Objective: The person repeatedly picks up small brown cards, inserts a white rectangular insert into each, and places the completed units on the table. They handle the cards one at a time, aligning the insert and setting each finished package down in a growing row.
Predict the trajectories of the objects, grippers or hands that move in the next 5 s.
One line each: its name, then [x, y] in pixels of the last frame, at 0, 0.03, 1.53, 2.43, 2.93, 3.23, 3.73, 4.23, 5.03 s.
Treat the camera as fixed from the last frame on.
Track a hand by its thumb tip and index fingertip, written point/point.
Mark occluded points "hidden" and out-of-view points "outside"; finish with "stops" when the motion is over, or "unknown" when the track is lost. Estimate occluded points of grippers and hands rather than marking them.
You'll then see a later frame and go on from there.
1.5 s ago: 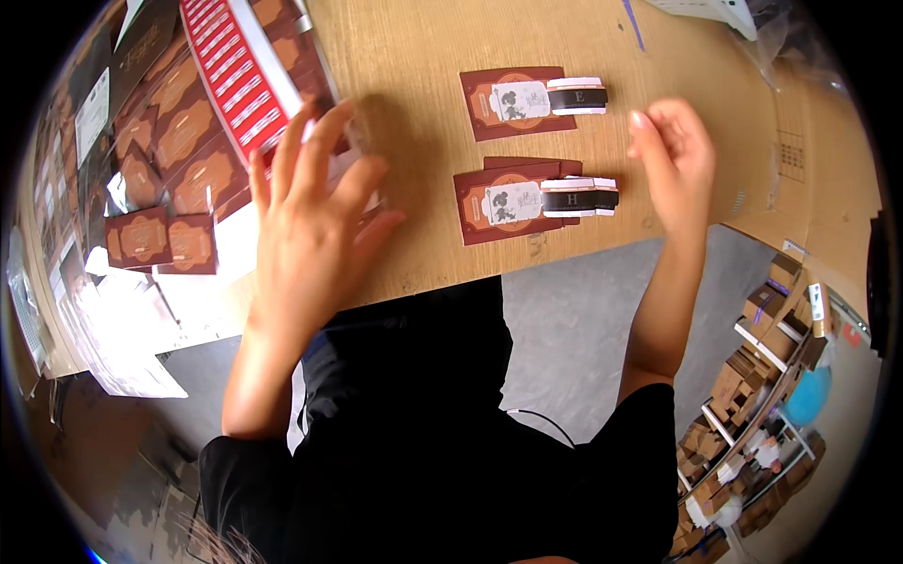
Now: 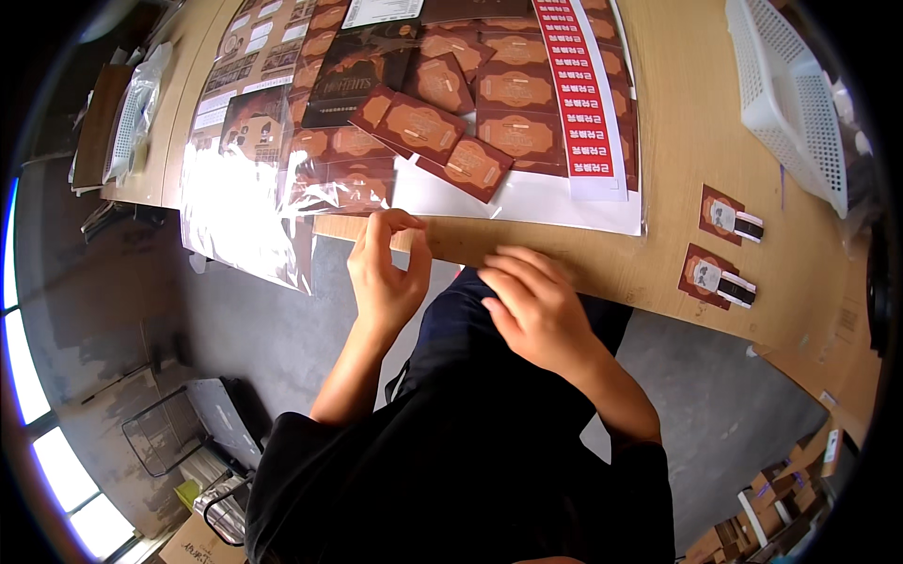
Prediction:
brown peel-tab card marked G: [470, 165] [470, 165] [473, 81] [594, 290] [585, 282] [565, 296] [618, 310] [619, 291] [605, 305]
brown peel-tab card marked G: hidden hidden [568, 198] [568, 198] [568, 198] [563, 199] [510, 170] [520, 177] [520, 177]
left hand: [412, 236]/[408, 229] [410, 237]/[404, 228] [392, 245]/[398, 220] [524, 288]/[539, 251] [554, 287]/[568, 270] [545, 215]/[593, 241] [530, 195]/[568, 193] [587, 326]/[589, 321] [579, 361]/[579, 342]
right hand: [514, 293]/[513, 273] [493, 291]/[490, 268] [492, 102]/[490, 76] [608, 308]/[613, 316] [606, 305]/[608, 313] [595, 314]/[597, 322] [635, 340]/[638, 350] [596, 334]/[620, 316] [585, 340]/[611, 326]

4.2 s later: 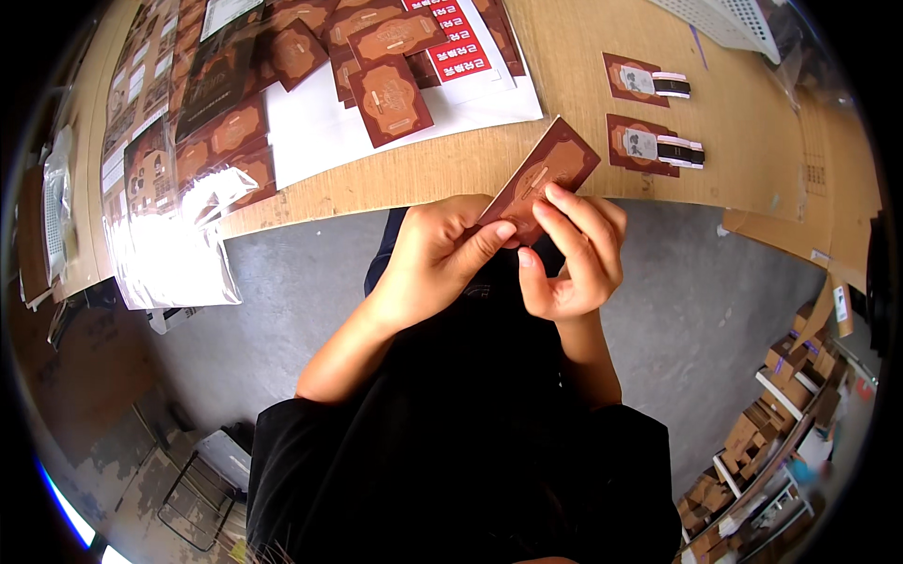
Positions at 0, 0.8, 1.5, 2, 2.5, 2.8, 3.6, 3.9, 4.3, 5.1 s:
brown peel-tab card marked G: [542, 183] [529, 202] [513, 194] [503, 209] [484, 216] [485, 213] [587, 193] [704, 148] [693, 115] [707, 104]
left hand: [512, 228]/[516, 224] [513, 268]/[509, 248] [498, 248]/[498, 242] [484, 241]/[483, 248] [456, 238]/[453, 248] [458, 225]/[437, 235] [574, 190]/[556, 183] [575, 180]/[576, 175] [551, 174]/[557, 169] [446, 247]/[461, 213]
right hand: [526, 234]/[545, 202] [515, 244]/[537, 217] [516, 222]/[526, 221] [527, 216]/[532, 217] [576, 196]/[562, 197] [579, 193]/[568, 191] [650, 195]/[661, 177] [744, 166]/[750, 158] [730, 126]/[738, 122] [540, 130]/[563, 84]

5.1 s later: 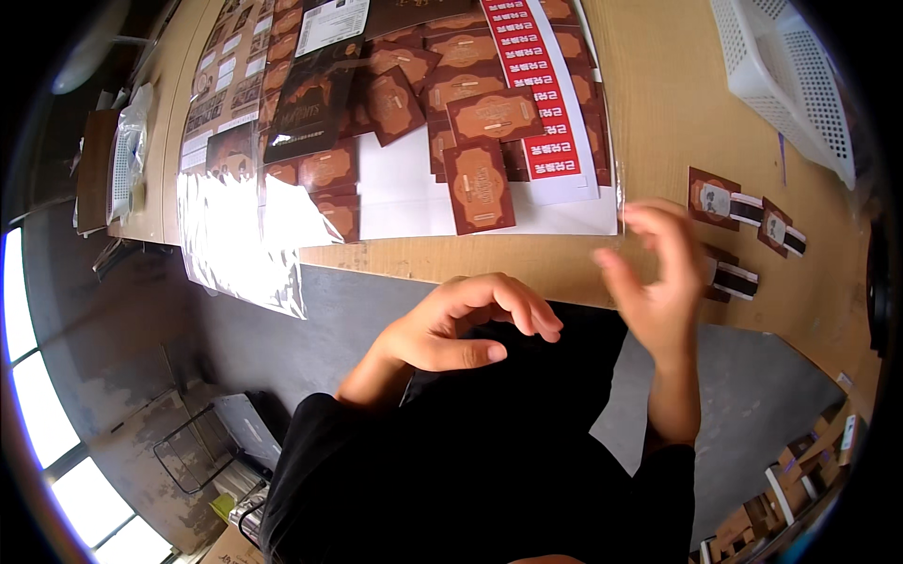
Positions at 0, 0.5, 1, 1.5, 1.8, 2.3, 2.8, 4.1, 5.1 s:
brown peel-tab card marked G: [478, 185] [472, 207] [552, 275] [558, 304] [560, 307] [566, 295] [564, 302] [625, 311] [759, 255]
left hand: [503, 353]/[522, 329] [429, 305]/[443, 274] [526, 322]/[535, 307] [534, 359]/[540, 336] [537, 366]/[539, 343] [541, 339]/[540, 338] [549, 330]/[563, 294] [612, 306]/[618, 312] [556, 281]/[575, 269]
right hand: [613, 255]/[645, 217] [502, 232]/[481, 201] [555, 336]/[566, 290] [542, 346]/[569, 313] [550, 342]/[571, 318] [569, 326]/[579, 326] [575, 314]/[582, 323] [683, 327]/[696, 317] [793, 280]/[797, 266]

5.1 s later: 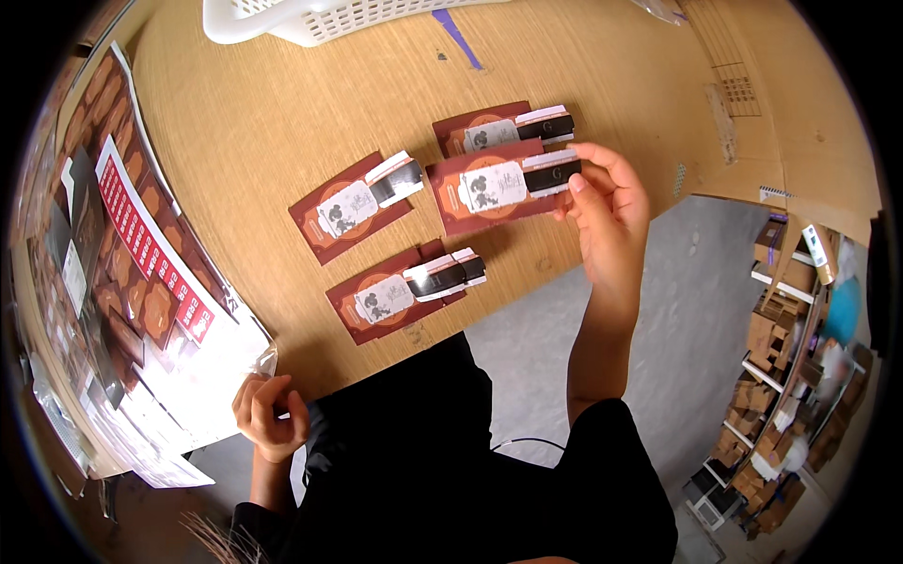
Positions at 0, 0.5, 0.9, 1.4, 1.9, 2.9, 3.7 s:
brown peel-tab card marked G: [492, 186] [495, 149] [495, 149] [537, 192] [528, 223] [526, 214] [527, 215]
right hand: [574, 174]/[572, 148] [578, 137]/[580, 113] [580, 140]/[582, 117] [621, 189]/[624, 164] [606, 213]/[612, 193] [589, 234]/[640, 217] [556, 239]/[569, 199]

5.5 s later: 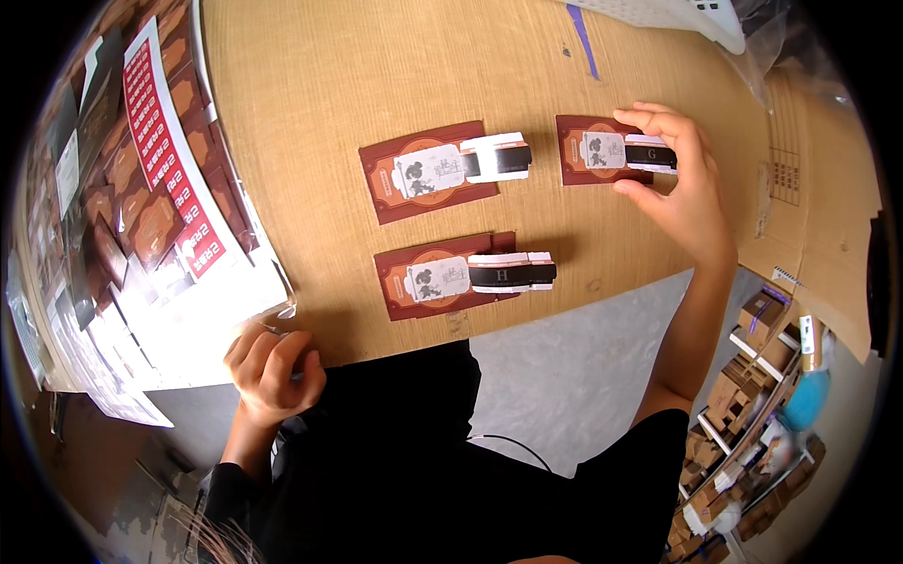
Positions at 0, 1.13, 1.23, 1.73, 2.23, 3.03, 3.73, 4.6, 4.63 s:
brown peel-tab card marked C: [152, 228] [152, 228] [152, 228] [171, 222] [215, 400] [252, 418] [243, 401] [269, 418] [271, 418]
left hand: [304, 350]/[302, 338] [207, 387]/[201, 386] [204, 391]/[200, 388] [199, 397]/[195, 392] [223, 418]/[217, 396] [257, 438]/[263, 428] [266, 425]/[262, 421] [276, 427]/[281, 424] [277, 424]/[282, 420]
right hand: [626, 178]/[642, 126] [217, 326]/[203, 317] [185, 290]/[161, 272] [174, 213]/[163, 183] [227, 411]/[228, 381] [274, 431]/[246, 414] [267, 422]/[244, 409] [282, 427]/[295, 434] [283, 428]/[297, 434]

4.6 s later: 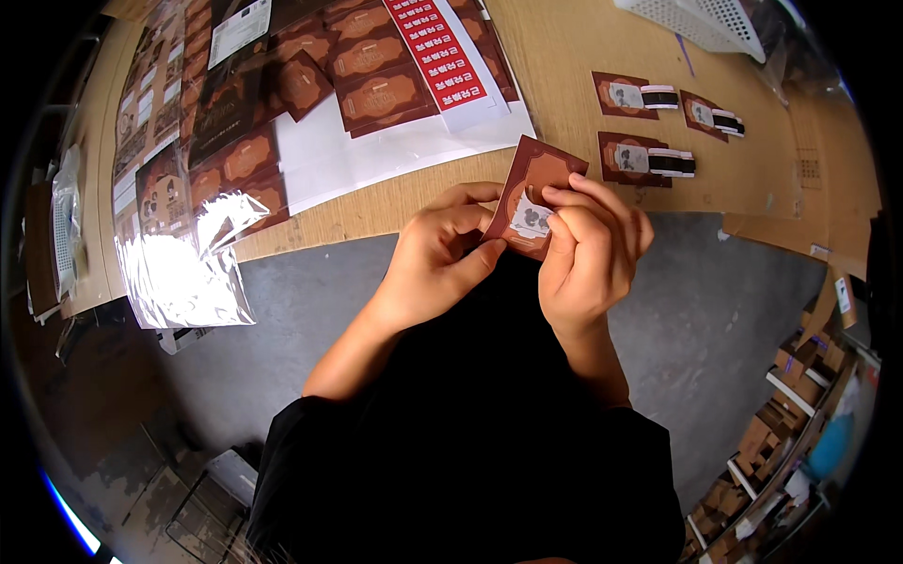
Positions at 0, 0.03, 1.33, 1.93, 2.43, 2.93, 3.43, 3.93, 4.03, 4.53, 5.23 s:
brown peel-tab card marked C: [535, 199] [534, 202] [538, 209] [608, 208] [680, 194] [739, 182] [745, 171] [728, 164] stops
left hand: [497, 248]/[517, 233] [496, 248]/[514, 234] [510, 197]/[539, 172] [570, 197]/[581, 159] [521, 196]/[540, 177] [513, 189]/[532, 174] [511, 178]/[527, 169] [517, 183]/[531, 177] [514, 184]/[528, 178] [507, 179]/[523, 179] [507, 176]/[520, 178]
right hand: [553, 203]/[564, 212] [556, 203]/[566, 211] [595, 202]/[606, 185] [630, 219]/[656, 198] [701, 214]/[716, 200] [758, 207]/[760, 203] [762, 202]/[763, 200] [746, 191]/[750, 185] stops

